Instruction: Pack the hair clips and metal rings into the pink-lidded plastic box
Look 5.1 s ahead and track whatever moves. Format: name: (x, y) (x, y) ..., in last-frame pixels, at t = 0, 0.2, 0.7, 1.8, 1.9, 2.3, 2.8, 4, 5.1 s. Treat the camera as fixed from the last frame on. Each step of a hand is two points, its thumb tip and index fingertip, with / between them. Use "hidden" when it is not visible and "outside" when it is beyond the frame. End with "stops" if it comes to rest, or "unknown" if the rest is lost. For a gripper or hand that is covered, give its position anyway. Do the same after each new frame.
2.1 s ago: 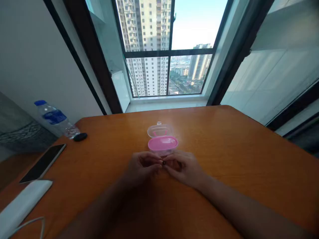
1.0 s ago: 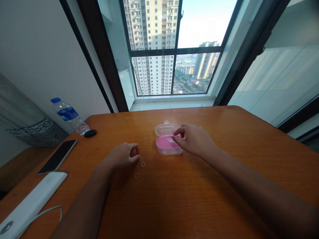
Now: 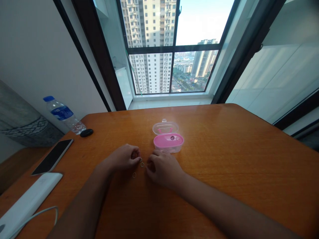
small silver metal ring: (141, 159) (142, 158) hidden (168, 160) (168, 160) (167, 158) (169, 168) hidden hidden
small silver metal ring: (142, 165) (142, 165) hidden (177, 157) (177, 157) (176, 157) (171, 167) hidden hidden
left hand: (139, 159)/(137, 161) (141, 157)/(139, 158) (141, 152)/(142, 154) (168, 164)/(159, 160) (168, 164)/(159, 160) (167, 160)/(158, 158) (170, 172)/(165, 168) (137, 140)/(133, 147) (141, 145)/(137, 150)
right hand: (149, 167)/(150, 165) (148, 168)/(150, 163) (148, 164)/(146, 163) (176, 158)/(177, 157) (177, 157)/(178, 156) (177, 159)/(179, 157) (172, 169)/(171, 167) (180, 139)/(180, 141) (158, 164)/(159, 165)

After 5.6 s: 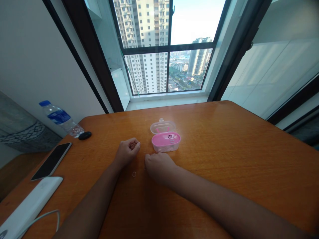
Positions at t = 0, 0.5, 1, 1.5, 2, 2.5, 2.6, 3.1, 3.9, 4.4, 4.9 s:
thin pinkish metal ring: (134, 174) (145, 169) (156, 165) (167, 160) (165, 161) (165, 160) (164, 157) (162, 155) (164, 160) stops
thin pinkish metal ring: hidden hidden hidden (168, 160) (166, 161) (169, 160) (170, 158) (172, 153) (174, 153) (172, 156) (171, 158)
left hand: (140, 144)/(137, 149) (139, 143)/(136, 149) (143, 147)/(140, 153) (168, 165)/(163, 172) (167, 164)/(159, 172) (166, 162)/(164, 170) (165, 159)/(164, 167) (162, 156)/(164, 164) (164, 163)/(166, 162) stops
right hand: (148, 165)/(149, 165) (138, 173)/(137, 173) (145, 171)/(146, 171) (169, 160)/(169, 163) (167, 162)/(168, 164) (170, 161)/(167, 160) (172, 158)/(171, 157) (175, 154)/(176, 152) (175, 153)/(170, 151) (173, 156)/(170, 156) (173, 159)/(173, 159)

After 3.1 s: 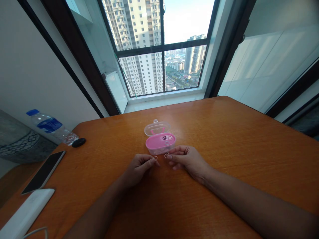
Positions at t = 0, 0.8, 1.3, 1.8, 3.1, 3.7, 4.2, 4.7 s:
thin pinkish metal ring: (156, 158) (158, 164) (159, 163) (159, 163) (163, 167) (162, 166) (162, 167) (151, 152)
thin pinkish metal ring: (166, 156) (167, 155) (166, 159) (165, 162) (164, 166) (163, 166) (163, 167) (176, 142)
left hand: (155, 160)/(158, 168) (158, 167)/(160, 166) (158, 166)/(157, 165) (159, 167)/(159, 164) (162, 170)/(165, 168) (161, 169)/(161, 170) (161, 169)/(161, 171) (150, 154)/(149, 155)
right hand: (167, 157)/(170, 154) (167, 156)/(163, 154) (165, 159)/(163, 159) (165, 163)/(167, 162) (162, 168)/(163, 168) (162, 167)/(164, 170) (163, 169)/(165, 171) (177, 143)/(175, 145)

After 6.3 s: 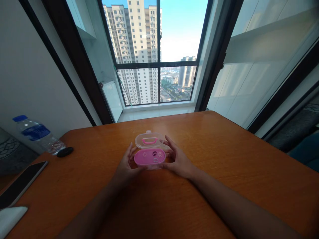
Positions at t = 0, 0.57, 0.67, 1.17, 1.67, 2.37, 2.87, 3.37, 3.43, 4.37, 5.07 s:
pink and clear plastic box: (150, 158) (150, 158) (149, 158) (152, 160) (152, 161) (153, 159) (154, 155) (188, 132) (191, 131) stops
left hand: (145, 166)/(131, 143) (145, 166)/(142, 149) (146, 166)/(142, 149) (149, 170)/(145, 151) (149, 169)/(146, 150) (150, 169)/(146, 150) (146, 165)/(141, 146) (138, 159)/(139, 157) (137, 159)/(139, 157) (138, 161)/(140, 161) (138, 161)/(140, 160)
right hand: (160, 167)/(166, 135) (160, 163)/(155, 155) (161, 163)/(156, 155) (154, 173)/(158, 156) (153, 171)/(151, 151) (153, 169)/(154, 147) (162, 165)/(158, 144) (186, 137)/(195, 127) (187, 136)/(198, 127) (164, 163)/(160, 152) (164, 162)/(159, 152)

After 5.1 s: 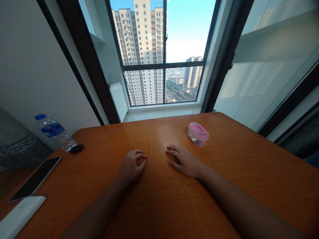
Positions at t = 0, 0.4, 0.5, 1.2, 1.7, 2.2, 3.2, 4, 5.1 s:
pink and clear plastic box: (198, 134) (198, 134) (198, 134) (198, 134) (198, 134) (198, 134) (197, 134) (157, 162) (155, 162)
left hand: (145, 160)/(147, 160) (145, 160)/(147, 160) (145, 161)/(147, 160) (156, 167)/(161, 165) unknown
right hand: (170, 162)/(166, 153) (170, 163)/(166, 153) (170, 163)/(166, 153) (170, 163)/(166, 153) (170, 163)/(166, 153) (171, 163)/(167, 153) (193, 137)/(202, 131) (167, 171)/(161, 153) (167, 169)/(157, 154)

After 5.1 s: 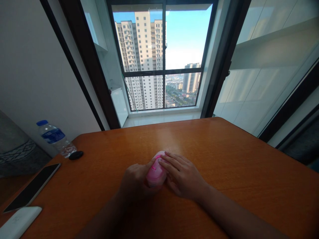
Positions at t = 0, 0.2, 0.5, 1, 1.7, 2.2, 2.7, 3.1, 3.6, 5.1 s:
pink and clear plastic box: (157, 170) (157, 170) (158, 171) (158, 171) (157, 170) (156, 169) (158, 169) (158, 168) (162, 166) (159, 166)
left hand: (159, 184)/(156, 160) (159, 185)/(156, 160) (161, 185)/(157, 159) (162, 186)/(158, 159) (160, 183)/(156, 160) (159, 183)/(155, 160) (161, 183)/(158, 162) (158, 182)/(157, 159) (155, 180)/(150, 154) (155, 177)/(152, 156)
right hand: (169, 177)/(159, 162) (170, 177)/(159, 161) (170, 178)/(160, 161) (170, 180)/(162, 162) (168, 176)/(159, 162) (166, 174)/(158, 163) (168, 175)/(158, 159) (168, 174)/(158, 159) (168, 169)/(163, 162) (165, 175)/(165, 155)

